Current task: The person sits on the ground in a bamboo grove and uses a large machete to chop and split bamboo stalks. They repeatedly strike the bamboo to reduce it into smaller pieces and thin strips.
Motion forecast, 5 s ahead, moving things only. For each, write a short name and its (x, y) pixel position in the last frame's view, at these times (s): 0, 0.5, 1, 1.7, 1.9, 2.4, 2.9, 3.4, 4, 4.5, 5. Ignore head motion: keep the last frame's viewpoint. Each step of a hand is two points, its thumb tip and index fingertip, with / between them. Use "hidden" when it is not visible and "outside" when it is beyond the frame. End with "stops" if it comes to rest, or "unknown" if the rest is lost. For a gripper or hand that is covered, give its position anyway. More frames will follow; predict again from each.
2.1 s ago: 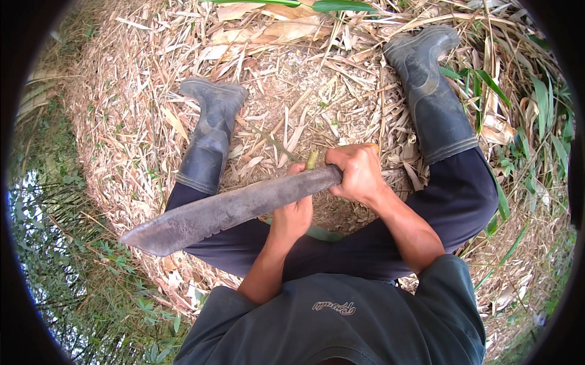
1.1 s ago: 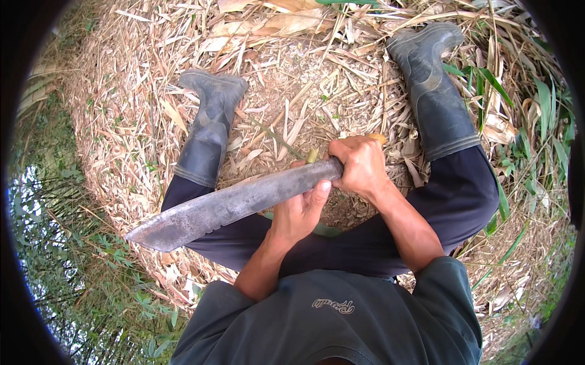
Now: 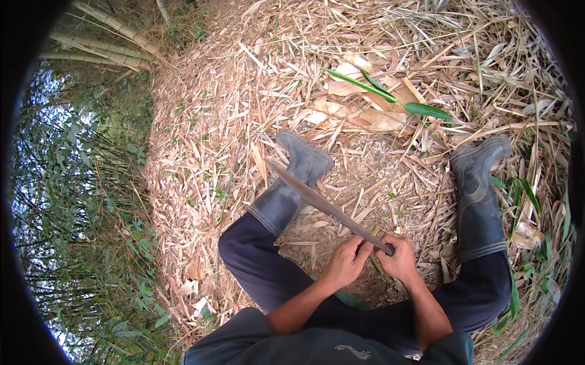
long narrow machete: (335, 212) (334, 223) (319, 253) (318, 260) (321, 262) (346, 197) (317, 254) (317, 256) (327, 245) (331, 233) (417, 185)
thin green bamboo stick: (356, 251) (357, 251) (375, 244) (375, 246) (376, 245) (345, 257) (345, 270) (370, 244) (358, 265) (362, 256) (333, 278)
left hand: (370, 244)/(369, 241) (368, 247)/(370, 246) (370, 258)/(372, 255) (383, 266)/(380, 253) (385, 260)/(379, 257) (357, 249)/(359, 252) (358, 256)/(363, 243) (379, 266)/(371, 261) (380, 260)/(375, 253) (383, 256)/(377, 248) (365, 234)/(361, 249)
right hand: (378, 251)/(382, 249) (390, 243)/(394, 242) (386, 255)/(393, 245) (385, 257)/(391, 249) (391, 247)/(396, 242) (403, 235)/(408, 237) (382, 256)/(390, 248) (382, 258)/(391, 249) (384, 253)/(393, 248) (384, 251)/(392, 248) (404, 231)/(406, 235)

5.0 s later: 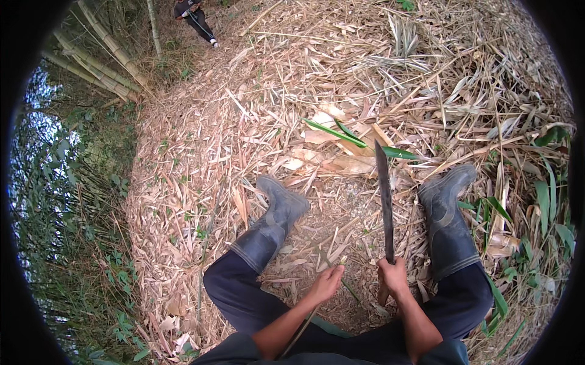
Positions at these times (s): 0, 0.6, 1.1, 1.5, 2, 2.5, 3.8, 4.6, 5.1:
long narrow machete: (388, 219) (387, 227) (384, 240) (384, 241) (398, 248) (386, 164) (255, 65) (231, 52) (178, 60)
lettered sheath with blue cord: hidden hidden hidden hidden hidden (110, 67) (110, 67) (189, 164) (198, 189)
broad cleaver with holes: hidden hidden hidden hidden hidden hidden hidden (127, 145) (143, 151)
left hand: (342, 267)/(340, 280) (353, 270)/(347, 284) (354, 272)/(351, 285) (350, 273)/(352, 283) (359, 282)/(358, 290) (363, 286)/(363, 288) (358, 276)/(358, 280) (146, 173)/(170, 148) (188, 185)/(191, 176)
right hand: (379, 261)/(381, 265) (380, 260)/(382, 267) (379, 262)/(378, 269) (382, 265)/(380, 269) (402, 258)/(405, 250) (415, 160)/(434, 150) (272, 42)/(300, 18) (245, 30)/(269, 10) (190, 19)/(183, 1)

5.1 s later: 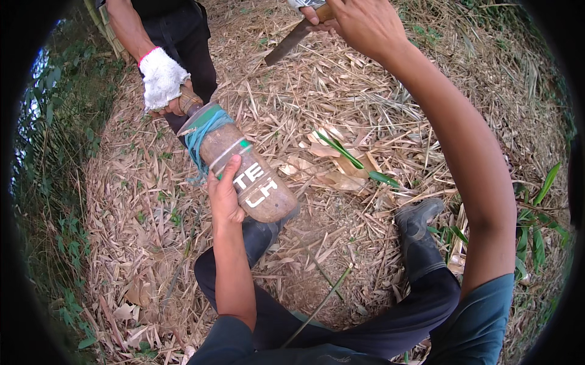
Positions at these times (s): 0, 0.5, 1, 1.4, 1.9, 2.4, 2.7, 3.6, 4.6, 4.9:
long narrow machete: (294, 36) (264, 33) hidden hidden hidden hidden hidden hidden hidden hidden
thin green bamboo stick: (318, 308) (318, 308) (318, 308) (318, 308) (318, 308) (318, 308) (322, 309) (318, 313) (336, 272) (345, 276)
lettered sheath with blue cord: (238, 164) (291, 205) (342, 259) (384, 229) (493, 278) (462, 275) stops
broad cleaver with holes: (190, 102) (296, 137) (433, 220) (524, 280) (505, 339) (498, 282) (465, 227) (352, 276) (351, 277) (355, 285)
left hand: (235, 156)/(228, 149) (295, 218)/(290, 200) (327, 274)/(329, 258) (388, 235)/(386, 222) (498, 272)/(495, 277) (356, 260)/(348, 254) (352, 274)/(354, 277) (340, 273)/(344, 264) (349, 288)/(343, 270) (363, 294)/(364, 277)
right hand: (331, 14)/outside (303, 117)/(284, 110) (461, 197)/(463, 190) (499, 298)/(499, 300) (464, 352)/(468, 351) (462, 307)/(466, 304) (436, 266)/(439, 259) (371, 285)/(376, 271) (365, 284)/(374, 275) (368, 285)/(376, 278)

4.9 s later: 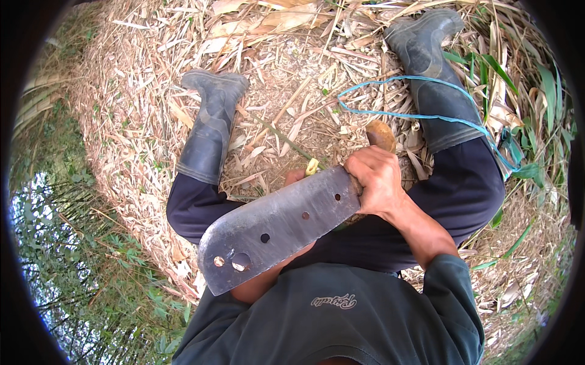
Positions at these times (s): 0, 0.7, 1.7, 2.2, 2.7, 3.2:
thin green bamboo stick: (311, 170) (302, 169) (306, 162) (305, 166) (306, 169) (298, 166)
broad cleaver with holes: (292, 217) (291, 215) (288, 204) (290, 210) (293, 213) (291, 207)
left hand: (327, 214)/(322, 184) (343, 218)/(319, 181) (270, 195)/(291, 171) (271, 205)/(301, 171) (336, 207)/(325, 182) (342, 220)/(324, 178)
right hand: (344, 186)/(354, 173) (346, 170)/(352, 161) (343, 174)/(351, 164) (346, 176)/(351, 166) (344, 179)/(350, 166) (344, 165)/(347, 157)

